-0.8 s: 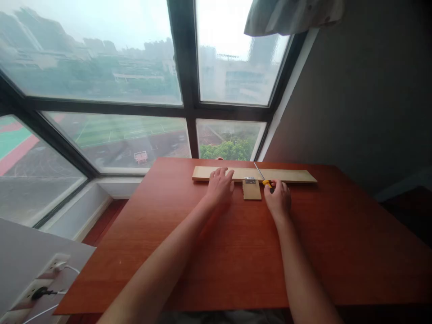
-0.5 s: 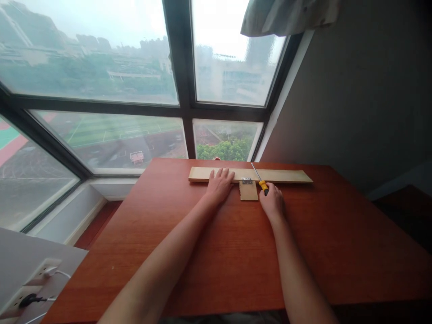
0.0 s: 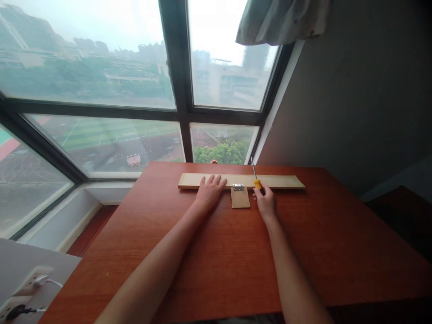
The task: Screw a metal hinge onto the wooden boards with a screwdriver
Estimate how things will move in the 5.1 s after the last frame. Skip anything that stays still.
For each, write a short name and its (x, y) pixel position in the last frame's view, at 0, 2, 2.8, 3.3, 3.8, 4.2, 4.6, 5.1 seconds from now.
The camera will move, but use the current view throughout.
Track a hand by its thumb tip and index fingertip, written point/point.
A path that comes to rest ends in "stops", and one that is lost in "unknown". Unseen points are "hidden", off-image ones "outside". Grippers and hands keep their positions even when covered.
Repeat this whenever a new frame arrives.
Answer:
yellow and black screwdriver: hidden hidden (250, 212) (239, 214) (220, 203) (223, 202) (224, 197) (225, 196)
hinged wooden boards: (240, 183) (224, 198) (226, 197) (225, 197) (215, 198) (215, 198) (217, 198) (220, 197)
left hand: (220, 187)/(227, 181) (217, 216)/(212, 216) (217, 218)/(212, 218) (217, 218)/(212, 219) (217, 217)/(213, 219) (217, 218)/(213, 219) (217, 218)/(213, 219) (217, 218)/(213, 214)

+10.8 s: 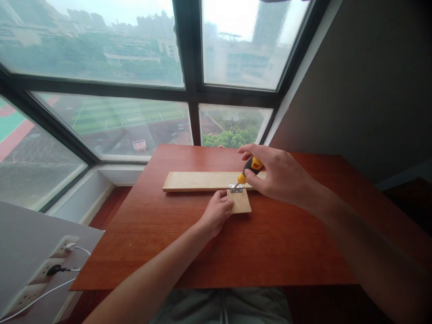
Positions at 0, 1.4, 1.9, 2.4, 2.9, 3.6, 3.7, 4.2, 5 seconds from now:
right hand: (246, 170)/(238, 154) (249, 169)/(240, 160) (247, 168)/(239, 159) (247, 168)/(242, 162) (247, 170)/(241, 155) (252, 170)/(241, 153) (252, 173)/(241, 153) (253, 175)/(240, 154) (248, 170)/(240, 161)

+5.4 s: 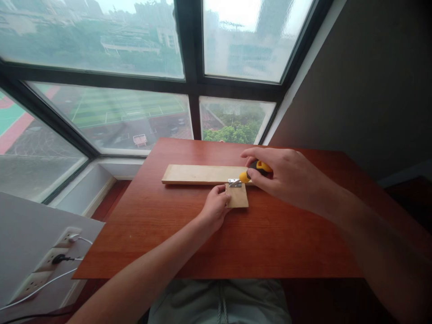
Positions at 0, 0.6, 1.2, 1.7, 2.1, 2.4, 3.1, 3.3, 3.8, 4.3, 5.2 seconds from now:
right hand: (253, 168)/(241, 159) (253, 167)/(241, 157) (251, 171)/(240, 157) (253, 165)/(243, 152) (248, 166)/(243, 152) (252, 174)/(239, 154) (246, 166)/(240, 155) (251, 172)/(236, 151) stops

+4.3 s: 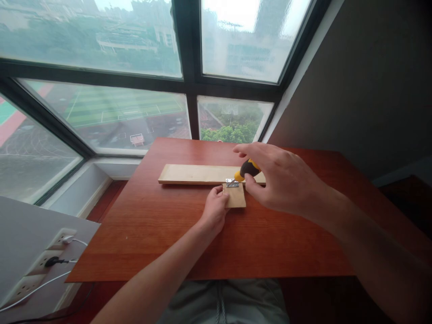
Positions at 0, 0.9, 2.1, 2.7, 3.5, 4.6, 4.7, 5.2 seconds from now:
yellow and black screwdriver: (244, 173) (244, 172) (244, 168) (245, 171) (245, 171) (248, 168) (249, 168) (253, 168)
right hand: (247, 174)/(235, 152) (249, 170)/(236, 150) (243, 165)/(237, 143) (249, 171)/(237, 145) (245, 164)/(240, 147) (251, 161)/(243, 146) (256, 164)/(244, 145) (258, 161)/(248, 146)

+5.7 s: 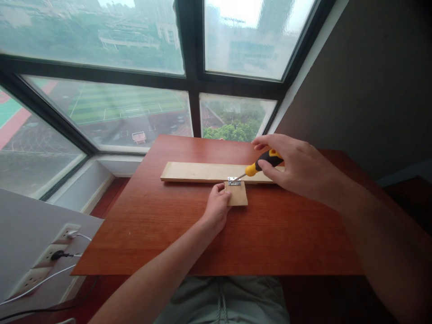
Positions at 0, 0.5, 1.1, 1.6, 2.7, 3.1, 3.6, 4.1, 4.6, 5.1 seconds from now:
right hand: (263, 161)/(252, 146) (263, 158)/(254, 148) (268, 162)/(255, 143) (266, 160)/(255, 142) (265, 168)/(252, 144) (266, 160)/(256, 150) (269, 160)/(256, 144) (267, 162)/(258, 141) (269, 160)/(259, 144) (269, 158)/(262, 138)

